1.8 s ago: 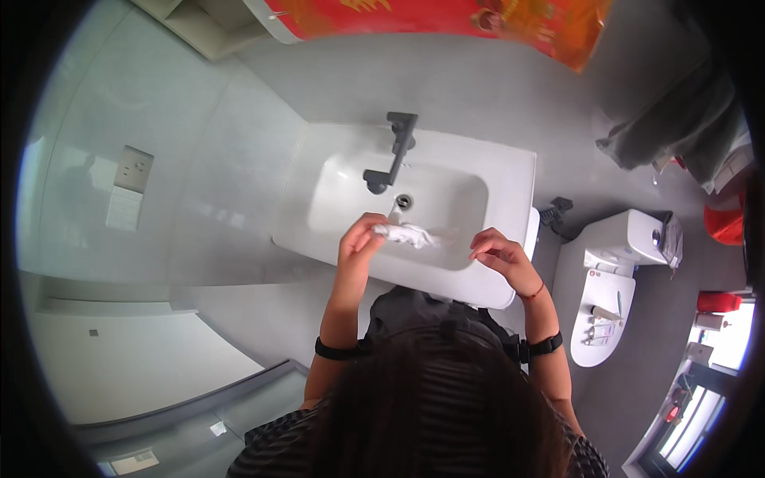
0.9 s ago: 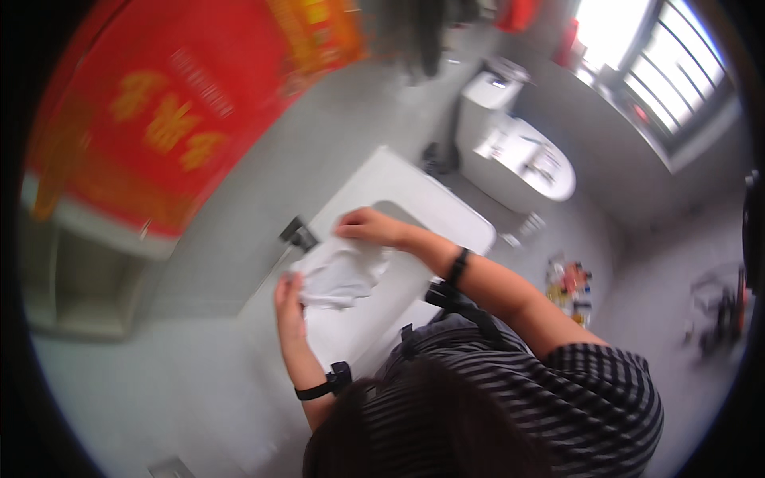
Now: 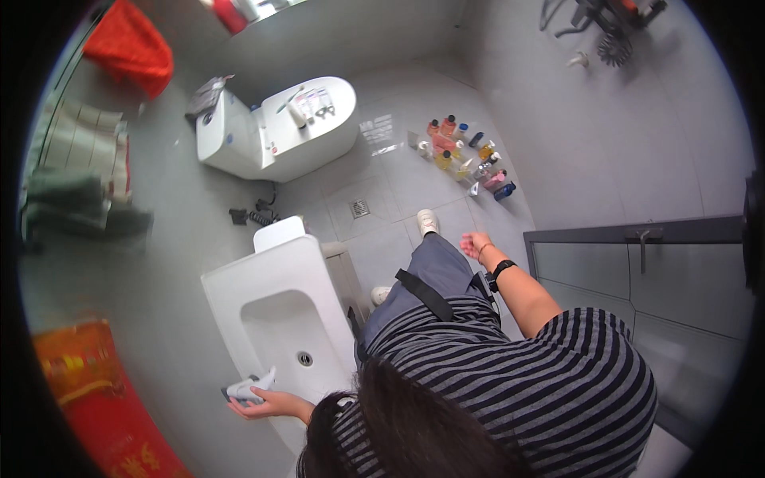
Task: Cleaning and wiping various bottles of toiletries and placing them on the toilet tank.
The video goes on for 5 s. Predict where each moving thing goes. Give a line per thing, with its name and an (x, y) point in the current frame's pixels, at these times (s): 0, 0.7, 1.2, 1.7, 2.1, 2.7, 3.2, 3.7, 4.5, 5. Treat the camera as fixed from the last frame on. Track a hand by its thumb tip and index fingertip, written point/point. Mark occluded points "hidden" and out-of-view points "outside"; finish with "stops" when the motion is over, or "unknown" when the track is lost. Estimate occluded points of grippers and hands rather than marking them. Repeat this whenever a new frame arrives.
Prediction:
gray-framed glass door: (651, 299) (651, 299) (652, 294) (674, 261) outside (626, 408) (647, 298) (659, 307) (666, 298) (670, 294)
left hand: (249, 388)/(230, 395) (357, 231)/(354, 228) (392, 210)/(392, 208) (346, 208)/(340, 193) (346, 314)/(328, 313) (269, 387)/(250, 386) (267, 382)/(247, 381) (260, 384)/(240, 385) (264, 379)/(239, 383) (259, 390)/(245, 383)
right hand: (465, 230)/(460, 231) (575, 214)/(584, 209) (635, 243)/(644, 243) (631, 235)/(636, 235) (591, 163)/(595, 159) (596, 182)/(599, 178) (638, 230)/(639, 228) (627, 237)/(637, 236) (629, 236)/(629, 235) (629, 235)/(627, 234)

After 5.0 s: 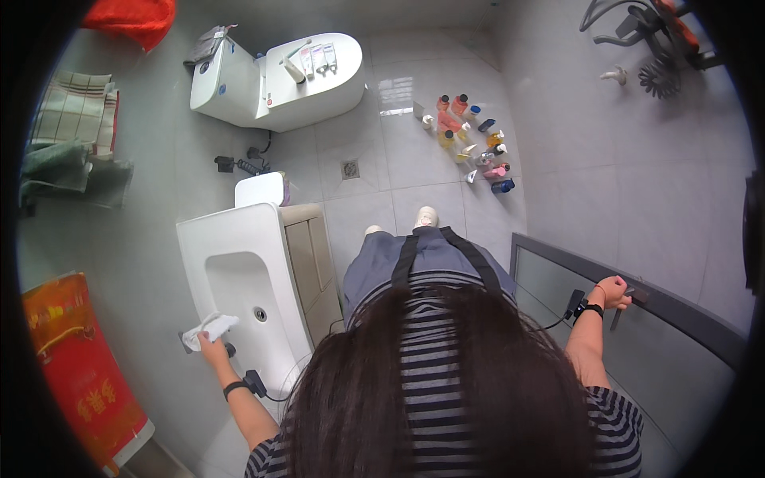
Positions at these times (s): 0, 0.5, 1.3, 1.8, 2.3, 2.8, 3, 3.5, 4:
white cloth: (209, 330) (205, 326) (315, 264) (415, 181) (518, 103) (582, 58) (598, 46) (493, 7) hidden
gray-framed glass door: (633, 364) (616, 363) (616, 374) (669, 356) stops
black handheld sprayer with coiled hose: hidden hidden hidden hidden hidden (663, 208) (665, 215) (675, 157) (661, 121)
left hand: (216, 336)/(205, 327) (194, 336)/(187, 332) (299, 262)/(309, 260) (392, 219)/(390, 220) (412, 202)/(409, 204) (589, 38)/(593, 45) (597, 31)/(606, 34) outside (382, 280)/(378, 278)
right hand: (618, 277)/(616, 276) (620, 278)/(619, 279) (606, 278)/(612, 278) (686, 84)/(696, 85) unknown

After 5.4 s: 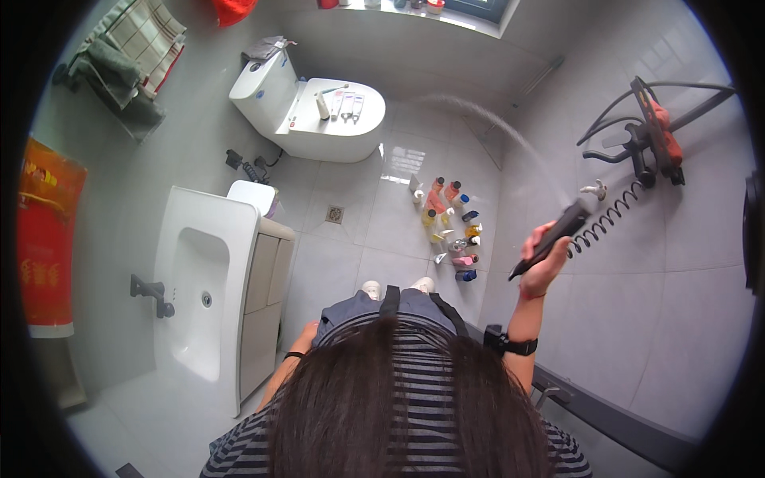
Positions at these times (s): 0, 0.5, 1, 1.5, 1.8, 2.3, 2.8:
black handheld sprayer with coiled hose: (556, 237) (517, 240) (519, 285) (451, 304) (426, 314) (441, 300) (472, 375)
left hand: (322, 322)/(323, 325) (311, 319)/(314, 324) (314, 318)/(315, 325) (308, 328)/(308, 331) (305, 325)/(307, 325) (305, 335)/(307, 335) (330, 364)/(331, 364)
right hand: (569, 234)/(545, 223) (549, 237)/(513, 222) (539, 283)/(518, 268) (462, 304)/(446, 294) (441, 313)/(425, 308) (457, 293)/(433, 297) (487, 368)/(468, 361)

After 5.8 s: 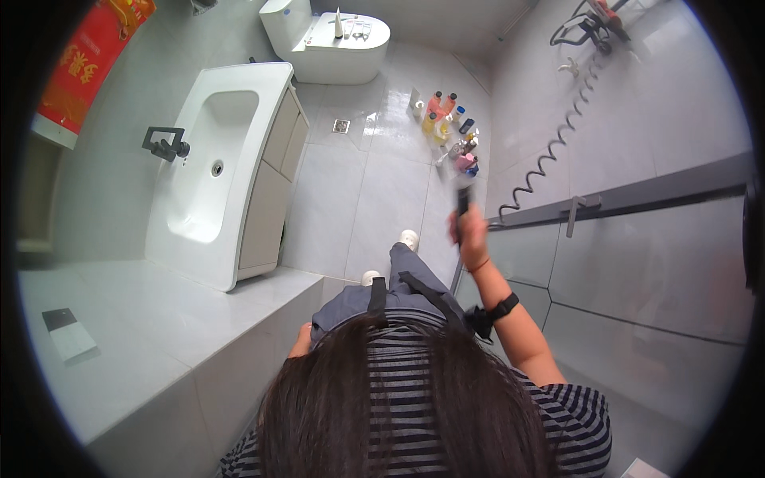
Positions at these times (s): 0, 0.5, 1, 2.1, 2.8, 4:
black handheld sprayer with coiled hose: (463, 212) (508, 170) (501, 180) (639, 108) (659, 93) (653, 98)
right hand: (466, 218)/(452, 218) (523, 153)/(509, 161) (517, 156)/(512, 166) (624, 45)/(625, 61) (640, 48)/(643, 62) (426, 133)/(420, 135)

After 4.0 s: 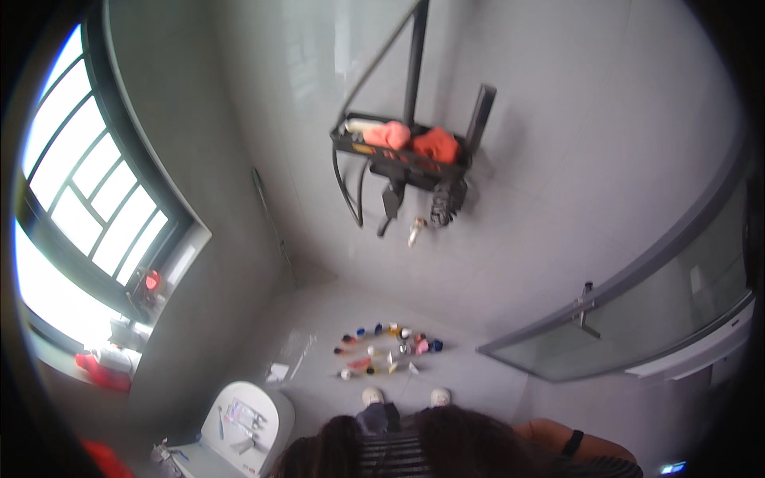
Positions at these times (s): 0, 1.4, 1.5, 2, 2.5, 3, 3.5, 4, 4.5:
white cloth: hidden hidden hidden (394, 352) (396, 353) (400, 354) (399, 361) (404, 389) (400, 379)
right hand: (500, 447)/(494, 449) (483, 437)/(484, 436) (462, 410)/(461, 411) (398, 360)/(388, 340) (400, 352)/(394, 347) (404, 359)/(400, 355) (410, 362)/(409, 356) (404, 378)/(399, 374) (409, 370)/(405, 365)

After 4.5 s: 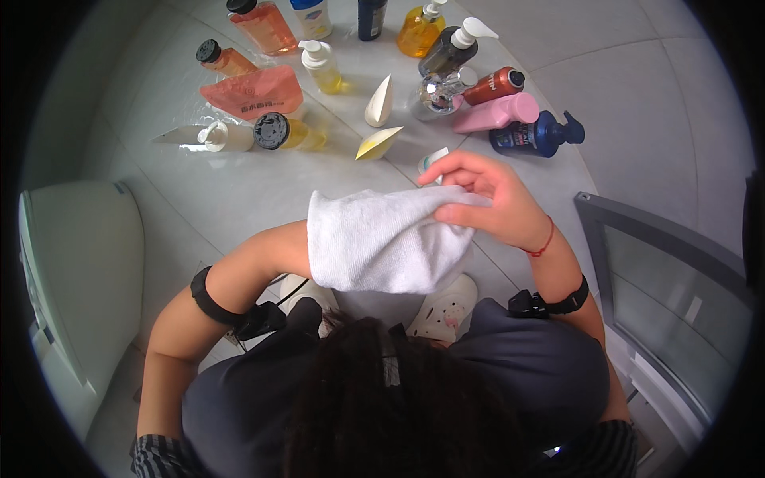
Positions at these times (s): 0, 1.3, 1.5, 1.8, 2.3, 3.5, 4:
white cloth: (388, 239) (387, 192) (368, 196) (357, 170) (348, 166) (337, 178) (344, 176)
large dark blue pump shampoo bottle: (534, 135) (499, 182) (432, 220) (397, 241) (392, 186) (392, 133) (453, 86)
left hand: (395, 272)/(426, 207) (434, 201)/(443, 126) (437, 168)/(423, 133) (357, 151)/(376, 126) (367, 150)/(371, 114) (344, 104)/(430, 136) (346, 109)/(401, 115)
right hand: (440, 214)/(427, 183) (544, 195)/(514, 126) (476, 200)/(419, 162) (457, 271)/(386, 279) (417, 179)/(385, 162) (372, 48)/(337, 64) (364, 175)/(363, 21)

